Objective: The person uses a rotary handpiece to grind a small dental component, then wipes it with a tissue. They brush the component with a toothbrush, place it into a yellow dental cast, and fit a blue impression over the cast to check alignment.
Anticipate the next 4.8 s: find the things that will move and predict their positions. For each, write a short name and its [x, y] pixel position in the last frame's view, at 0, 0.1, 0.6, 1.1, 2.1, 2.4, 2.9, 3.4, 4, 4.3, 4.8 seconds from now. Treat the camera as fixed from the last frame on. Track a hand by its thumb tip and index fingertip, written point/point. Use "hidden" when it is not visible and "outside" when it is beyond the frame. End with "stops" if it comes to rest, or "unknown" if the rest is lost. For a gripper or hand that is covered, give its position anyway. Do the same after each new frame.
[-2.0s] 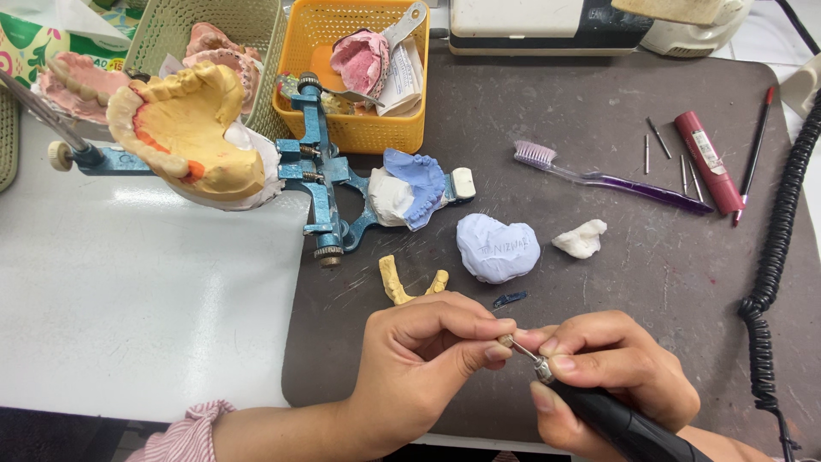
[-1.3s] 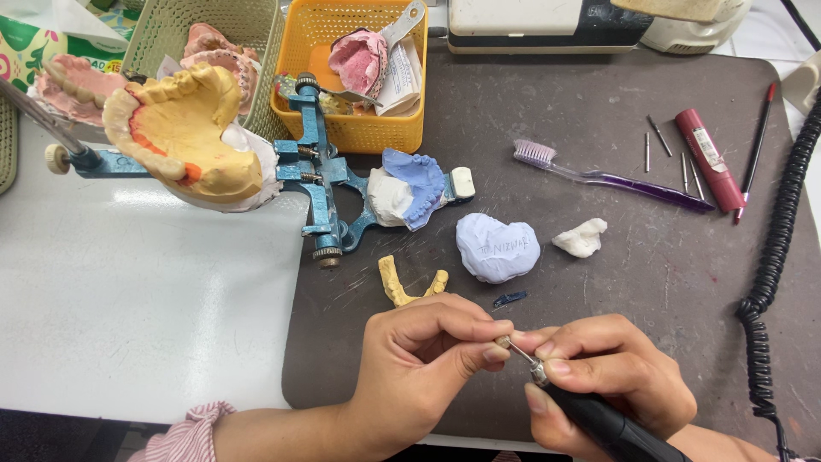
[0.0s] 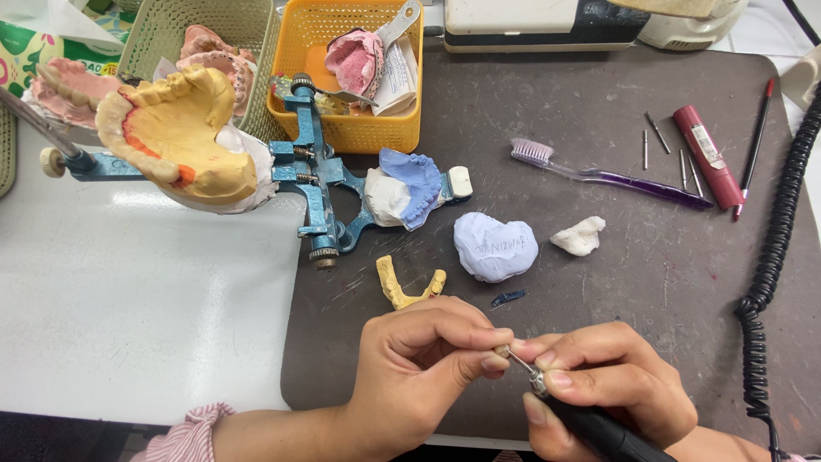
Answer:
black rotary handpiece: [613, 439] [629, 431] [672, 426] [674, 415] [682, 420] [677, 421] [669, 426] stops
small dental crown: [503, 350] [502, 344] [499, 341] [497, 338] [494, 331] [495, 330] [491, 325] [489, 321] stops
left hand: [493, 357]/[501, 341] [493, 354]/[501, 339] [488, 352]/[498, 330] [489, 350]/[496, 332] [491, 346]/[488, 328] [489, 344]/[487, 333] [487, 341]/[483, 334] stops
right hand: [532, 393]/[560, 378] [537, 390]/[562, 373] [550, 389]/[568, 359] [547, 378]/[558, 355] [542, 371]/[552, 349] [535, 369]/[547, 344] [525, 367]/[545, 345] [525, 362]/[539, 343] stops

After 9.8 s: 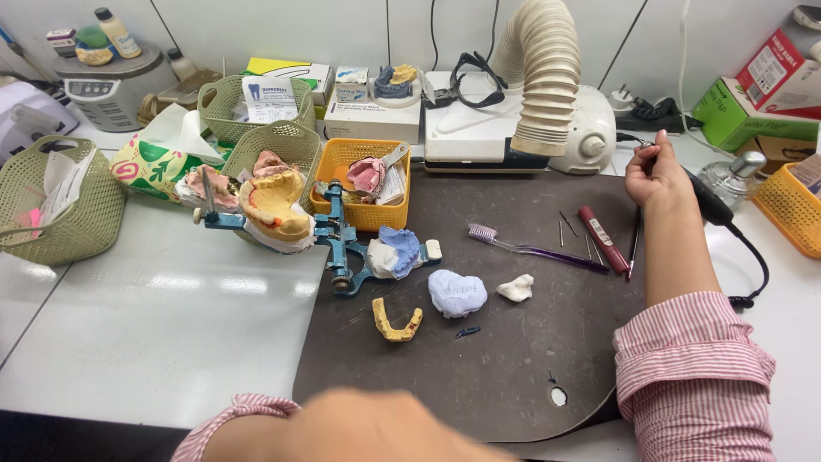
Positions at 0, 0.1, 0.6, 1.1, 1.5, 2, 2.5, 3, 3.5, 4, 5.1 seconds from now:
small dental crown: hidden hidden [540, 360] [529, 369] [512, 342] [491, 307] [470, 273] [476, 286] [477, 291] [478, 297] hidden
crumpled white tissue: [516, 289] [516, 289] [516, 289] [516, 289] [516, 289] [516, 289] [518, 257] [515, 297] [513, 309] [512, 304] [525, 293]
right hand: [664, 129]/[649, 141] [664, 135]/[653, 145] [655, 129]/[652, 139] [654, 127]/[629, 136] [587, 142]/[597, 144] [539, 228]/[536, 213] [511, 271]/[499, 246] [492, 295]/[488, 273] [491, 308]/[486, 294] [491, 305]/[486, 289] [527, 249]/[528, 235]

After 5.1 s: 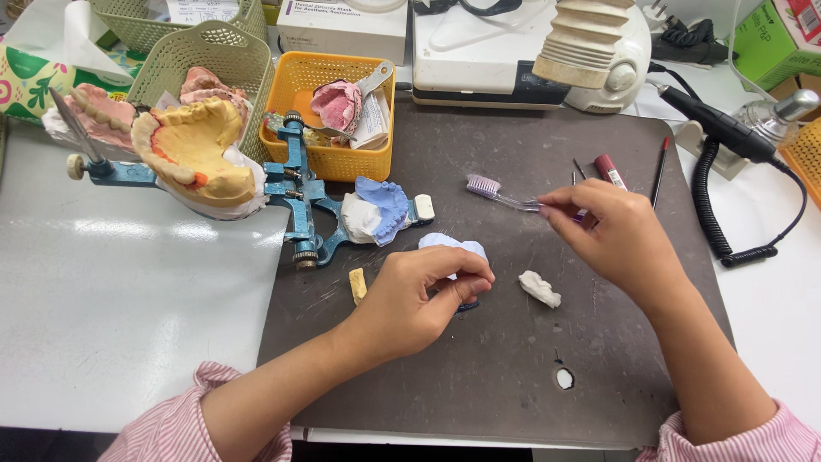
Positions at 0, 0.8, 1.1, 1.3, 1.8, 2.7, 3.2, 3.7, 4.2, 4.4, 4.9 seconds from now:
small dental crown: hidden [473, 266] [465, 263] [458, 263] [458, 256] [462, 250] [449, 241] [448, 244] [447, 247] [445, 258] [451, 258]
purple toothbrush: [545, 208] [579, 244] [581, 239] [554, 272] [564, 248] [568, 226] [545, 268] [543, 260] [569, 256] [553, 272] [593, 240]
left hand: [478, 287]/[487, 280] [459, 269]/[463, 255] [455, 267]/[456, 255] [448, 261]/[451, 252] [445, 251]/[459, 247] [446, 249]/[456, 245] [436, 238]/[447, 234] [442, 243]/[450, 244] [438, 254]/[434, 245] [440, 256]/[436, 236] [445, 264]/[444, 238]
right hand: [539, 221]/[540, 203] [562, 250]/[555, 247] [571, 246]/[571, 232] [560, 268]/[558, 251] [558, 257]/[554, 239] [549, 250]/[552, 230] [537, 261]/[540, 241] [538, 266]/[538, 250] [553, 265]/[553, 246] [553, 266]/[549, 246] [561, 254]/[556, 236]

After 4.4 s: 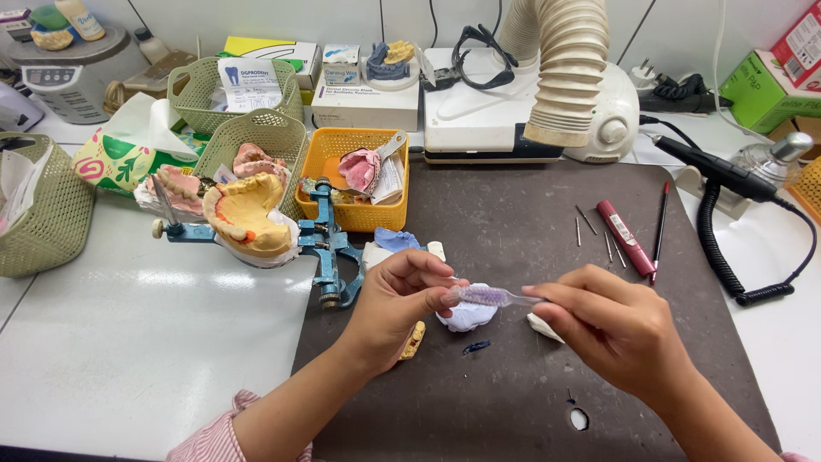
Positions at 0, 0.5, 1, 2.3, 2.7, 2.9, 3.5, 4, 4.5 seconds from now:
small dental crown: [453, 293] [458, 292] [460, 291] hidden [464, 278] [452, 282] [453, 308] [404, 347] [404, 346]
purple toothbrush: [541, 302] [575, 273] [559, 277] [542, 294] [558, 241] [526, 263] [510, 304] stops
yellow U-shaped dental cast: [412, 344] [412, 344] [412, 344] [412, 344] [412, 344] [412, 344] [399, 353] [390, 359] [390, 351]
left hand: [447, 291]/[444, 274] [452, 298]/[451, 275] [454, 297]/[458, 280] [451, 277]/[462, 282] [452, 276]/[462, 273] [452, 281]/[460, 257] [452, 305]/[469, 256] [402, 362]/[398, 325] [400, 356]/[398, 331]
right hand: [547, 297]/[543, 280] [556, 286]/[551, 270] [550, 296]/[545, 277] [542, 298]/[542, 275] [547, 251]/[550, 238] [520, 273]/[519, 250] [474, 327]/[464, 309] [420, 354]/[414, 341] [423, 352]/[415, 339]

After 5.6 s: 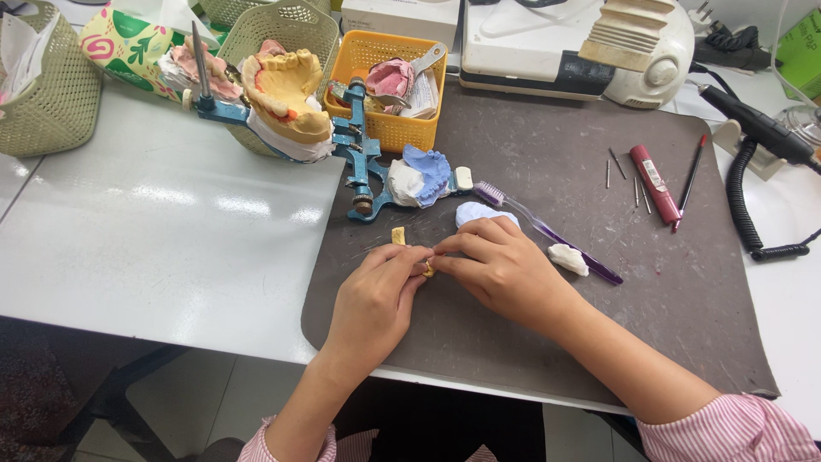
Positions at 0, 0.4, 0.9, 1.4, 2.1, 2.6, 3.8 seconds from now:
yellow U-shaped dental cast: [421, 267] [430, 276] [424, 290] [430, 298] [429, 299] [421, 290] [429, 299]
small dark blue strip: hidden hidden hidden [492, 270] [472, 282] [435, 303] [443, 296]
left hand: [421, 277]/[427, 252] [416, 278]/[409, 247] [446, 311]/[430, 237] [440, 317]/[439, 256] [433, 314]/[445, 275] [428, 295]/[421, 290] [415, 294]/[438, 285]
right hand: [455, 277]/[435, 264] [443, 295]/[442, 271] [446, 311]/[440, 288] [511, 277]/[509, 263] [480, 301]/[479, 284] [442, 316]/[450, 288] [454, 317]/[458, 304]

